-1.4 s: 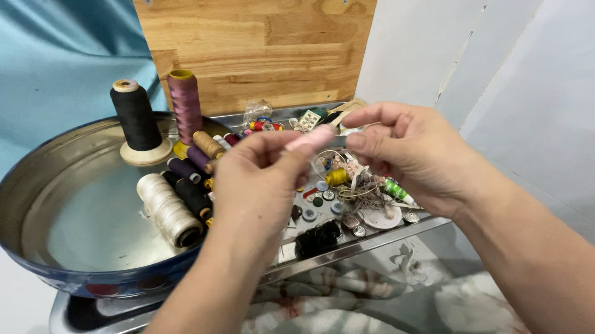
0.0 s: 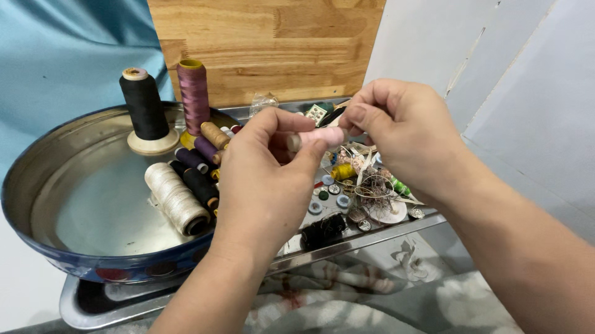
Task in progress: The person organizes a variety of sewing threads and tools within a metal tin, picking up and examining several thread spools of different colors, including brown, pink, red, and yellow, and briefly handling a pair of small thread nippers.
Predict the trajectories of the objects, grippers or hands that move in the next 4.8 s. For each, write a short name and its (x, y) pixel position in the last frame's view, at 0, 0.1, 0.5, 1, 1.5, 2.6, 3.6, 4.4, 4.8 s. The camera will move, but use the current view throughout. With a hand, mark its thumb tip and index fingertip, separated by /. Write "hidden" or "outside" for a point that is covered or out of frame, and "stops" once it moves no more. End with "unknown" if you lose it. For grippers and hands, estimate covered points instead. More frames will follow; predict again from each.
small light pink thread spool: (316, 139) (316, 141) (303, 128) (343, 145) (322, 159) (336, 168) (344, 177) (371, 174) (356, 174)
left hand: (330, 137)/(312, 136) (331, 139)/(311, 141) (314, 123)/(290, 135) (327, 141)/(337, 143) (334, 158)/(321, 161) (327, 154)/(323, 170) (328, 158)/(321, 183) (358, 156)/(348, 172) (339, 134)/(337, 199)
right hand: (349, 108)/(343, 121) (357, 107)/(350, 123) (336, 140)/(337, 156) (350, 137)/(345, 150) (338, 153)/(340, 152) (332, 182)/(316, 168) (335, 190)/(331, 188) (360, 182)/(360, 188) (351, 188)/(348, 189)

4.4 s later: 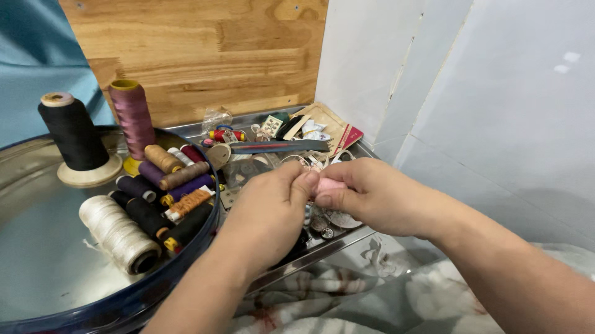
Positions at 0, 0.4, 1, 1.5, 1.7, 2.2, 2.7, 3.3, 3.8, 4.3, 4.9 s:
small light pink thread spool: (328, 187) (314, 188) (303, 185) (306, 189) (306, 192) (313, 195) (275, 171) (278, 173) (286, 186) (296, 197) (277, 177)
left hand: (312, 172)/(305, 188) (292, 150)/(297, 216) (291, 164)/(292, 198) (300, 179)/(304, 183) (292, 177)/(291, 191) (298, 179)/(294, 180) (257, 160)/(266, 170) (288, 170)/(282, 160) (300, 194)/(293, 190) (309, 203)/(300, 192) (290, 181)/(278, 171)
right hand: (318, 197)/(319, 202) (309, 204)/(308, 205) (288, 202)/(293, 203) (297, 200)/(292, 213) (295, 202)/(287, 206) (302, 218)/(300, 215) (329, 186)/(329, 205) (297, 189)/(285, 182) (310, 164)/(302, 172) (320, 180)/(320, 190) (323, 182)/(301, 166)

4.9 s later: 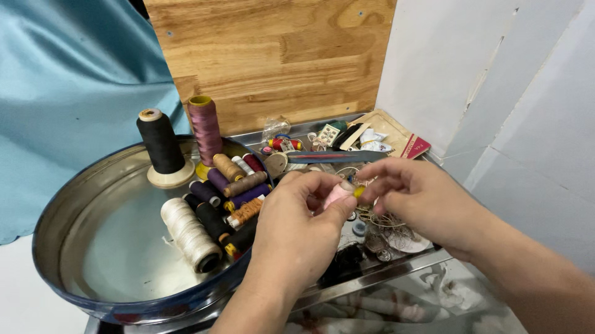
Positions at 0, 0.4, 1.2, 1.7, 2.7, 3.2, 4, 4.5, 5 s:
small light pink thread spool: (338, 195) (344, 207) (207, 189) (217, 187) (225, 186) (228, 187) (219, 184) stops
left hand: (351, 200)/(340, 188) (349, 190)/(348, 195) (198, 167)/(194, 171) (211, 172)/(204, 182) (226, 186)/(203, 187) (226, 167)/(201, 173) (322, 195)/(320, 197) (320, 189)/(321, 187) (325, 184)/(327, 183)
right hand: (385, 200)/(362, 182) (364, 219)/(344, 209) (353, 232)/(334, 224) (346, 235)/(334, 233) (350, 236)/(339, 235) (366, 223)/(357, 222) (376, 195)/(368, 197) (313, 144)/(304, 140) (293, 149)/(293, 143)

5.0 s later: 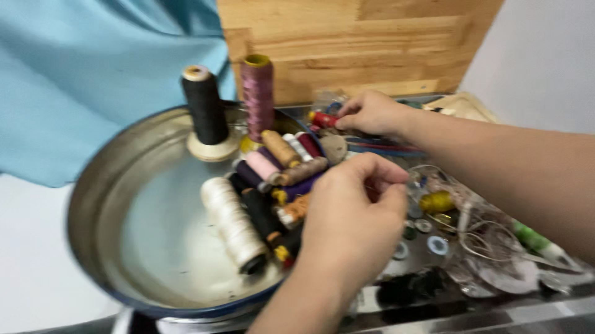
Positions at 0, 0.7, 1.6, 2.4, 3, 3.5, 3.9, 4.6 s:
red thread spool with yellow core: (325, 121) (368, 134) (514, 254) (495, 266) (496, 274) (470, 260) (474, 275) (434, 261)
left hand: (399, 188)/(400, 186) (367, 173)/(369, 172) (412, 179)/(415, 181) (417, 200)/(406, 185) (410, 194)/(404, 193) (387, 174)/(380, 204) (398, 181)/(386, 204) (375, 186)/(368, 215)
right hand: (339, 128)/(339, 121) (373, 144)/(385, 138) (486, 191)/(474, 188) (468, 193)/(464, 192) (461, 196)/(448, 200) (476, 189)/(481, 204) (437, 210)/(425, 200) (459, 192)/(445, 187)

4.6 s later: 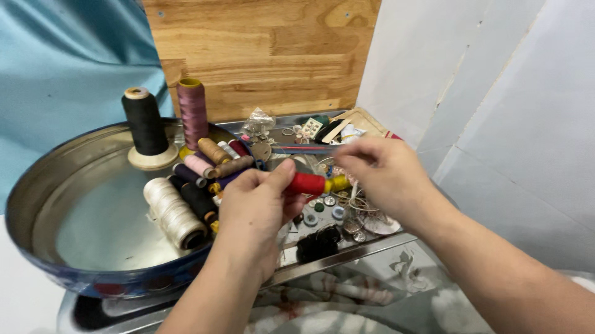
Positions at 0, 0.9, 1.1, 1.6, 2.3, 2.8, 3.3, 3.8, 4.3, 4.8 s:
red thread spool with yellow core: (303, 183) (309, 170) (312, 165) (318, 175) (280, 166) (300, 164) (316, 172) (309, 174) (315, 172) (322, 174)
left hand: (285, 163)/(284, 184) (272, 150)/(293, 177) (291, 157)/(303, 165) (304, 162)/(313, 170) (250, 157)/(296, 156) (267, 152)/(296, 152) (297, 158)/(315, 150) (292, 155)/(304, 157) (296, 160)/(310, 144) (313, 166)/(327, 151)
right hand: (339, 162)/(334, 162) (314, 176)/(305, 164) (323, 164)/(315, 157) (340, 155)/(334, 168) (328, 170)/(319, 164) (360, 155)/(346, 139) (316, 162)/(309, 159) (337, 147)/(333, 158) (325, 157)/(314, 157) (330, 161)/(331, 172)

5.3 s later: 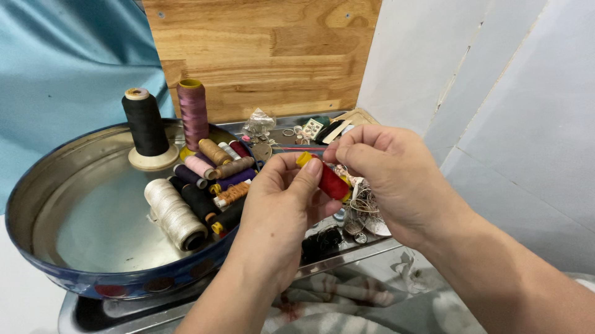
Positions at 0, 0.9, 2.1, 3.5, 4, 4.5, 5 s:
red thread spool with yellow core: (325, 178) (316, 176) (320, 168) (307, 180) (304, 176) (310, 179) (310, 161)
left hand: (315, 161)/(321, 162) (296, 154)/(317, 167) (301, 151)/(317, 154) (299, 160)/(294, 173) (291, 158)/(288, 174) (300, 166)/(298, 169) (289, 149)/(291, 164)
right hand: (339, 152)/(336, 159) (340, 164)/(345, 166) (325, 154)/(319, 157) (333, 187)/(336, 186) (361, 192)/(340, 160) (320, 170)/(312, 165) (353, 182)/(342, 151)

